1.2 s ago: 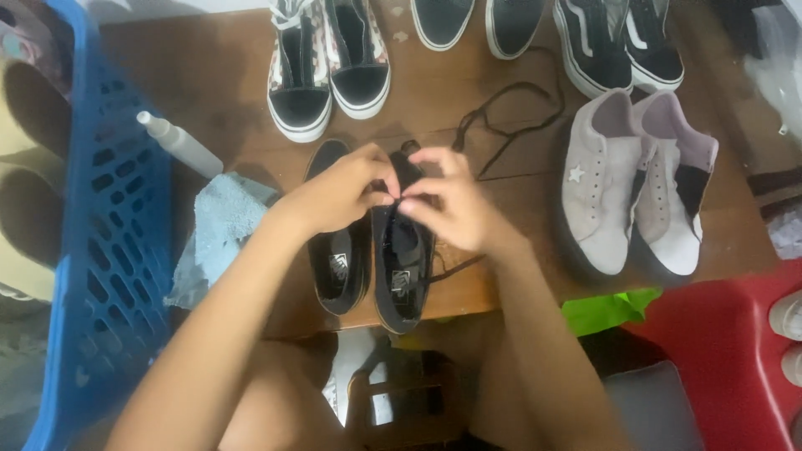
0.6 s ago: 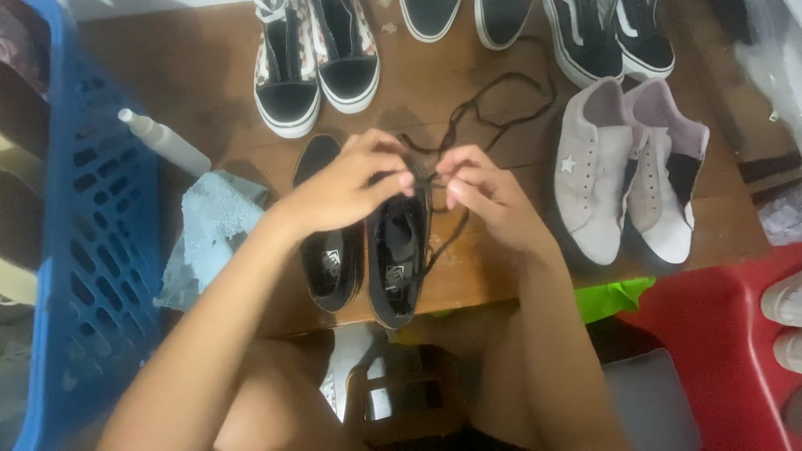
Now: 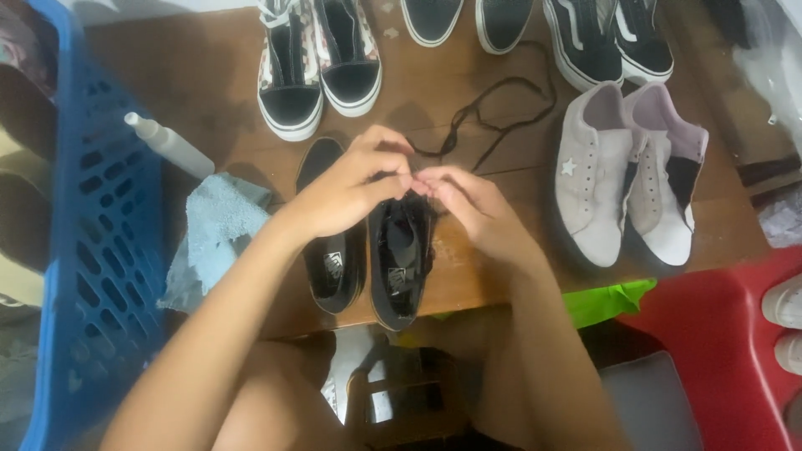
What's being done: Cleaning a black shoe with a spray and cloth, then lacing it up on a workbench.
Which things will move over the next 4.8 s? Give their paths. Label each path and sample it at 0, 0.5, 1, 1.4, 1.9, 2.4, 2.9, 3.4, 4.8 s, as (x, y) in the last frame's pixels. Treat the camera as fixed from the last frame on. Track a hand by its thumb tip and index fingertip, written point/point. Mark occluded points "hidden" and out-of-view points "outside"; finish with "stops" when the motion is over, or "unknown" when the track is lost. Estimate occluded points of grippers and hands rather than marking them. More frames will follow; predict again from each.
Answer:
black shoelace: (429, 207) (437, 210) (431, 213) (435, 222) (439, 216) (440, 211) (433, 208) (412, 205) (403, 199)
left hand: (407, 181)/(404, 203) (409, 189)/(409, 203) (416, 197)/(412, 209) (400, 189)/(401, 211) (414, 182)/(400, 206) (416, 171)/(403, 204) (421, 194)/(418, 196) (398, 185)/(395, 195) (384, 191)/(387, 195)
right hand: (440, 188)/(415, 187) (449, 191)/(435, 214) (429, 205)/(423, 223) (444, 223)/(439, 246) (445, 217)/(438, 247) (444, 204)/(438, 233) (442, 192)/(436, 222) (415, 189)/(419, 225) (405, 210)/(416, 197)

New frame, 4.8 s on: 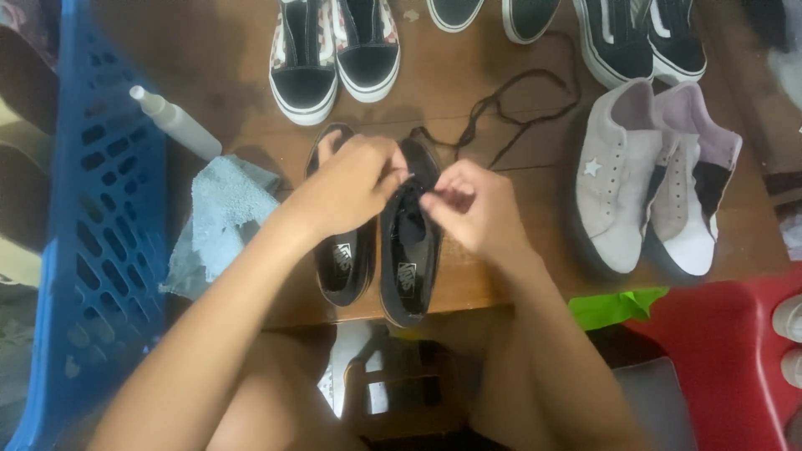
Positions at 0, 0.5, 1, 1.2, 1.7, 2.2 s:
black shoelace: (421, 192) (439, 201) (440, 200) (441, 200) (436, 195) (427, 183)
left hand: (402, 182)/(405, 186) (416, 203)/(413, 204) (419, 213)/(416, 201) (417, 209)/(413, 200) (426, 204)/(422, 204) (387, 197)/(391, 177)
right hand: (423, 203)/(434, 190) (437, 206)/(443, 190) (432, 209)/(439, 190) (430, 213)/(434, 193) (438, 203)/(437, 186) (463, 191)/(461, 178)

